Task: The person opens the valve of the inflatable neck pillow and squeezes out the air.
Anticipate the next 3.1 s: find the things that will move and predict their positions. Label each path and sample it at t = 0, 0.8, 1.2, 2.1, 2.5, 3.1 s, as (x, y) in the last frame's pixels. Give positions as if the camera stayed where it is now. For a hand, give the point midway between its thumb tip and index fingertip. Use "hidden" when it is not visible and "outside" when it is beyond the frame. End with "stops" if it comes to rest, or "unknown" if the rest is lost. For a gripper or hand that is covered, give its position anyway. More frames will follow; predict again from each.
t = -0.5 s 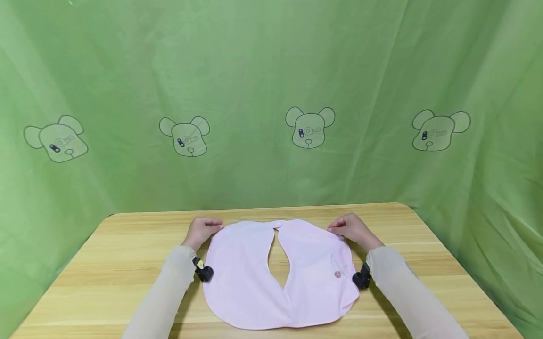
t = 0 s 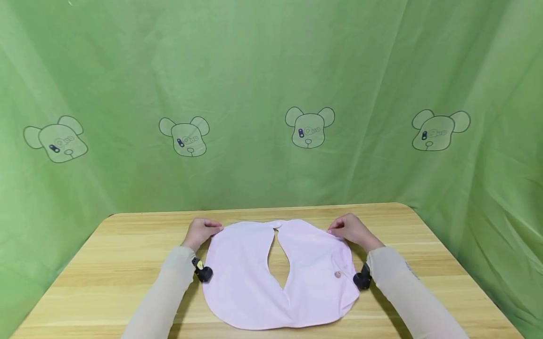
left hand: (236, 225) (236, 224) (230, 227) (214, 271) (216, 276) (219, 273)
right hand: (341, 230) (347, 222) (354, 223) (374, 278) stops

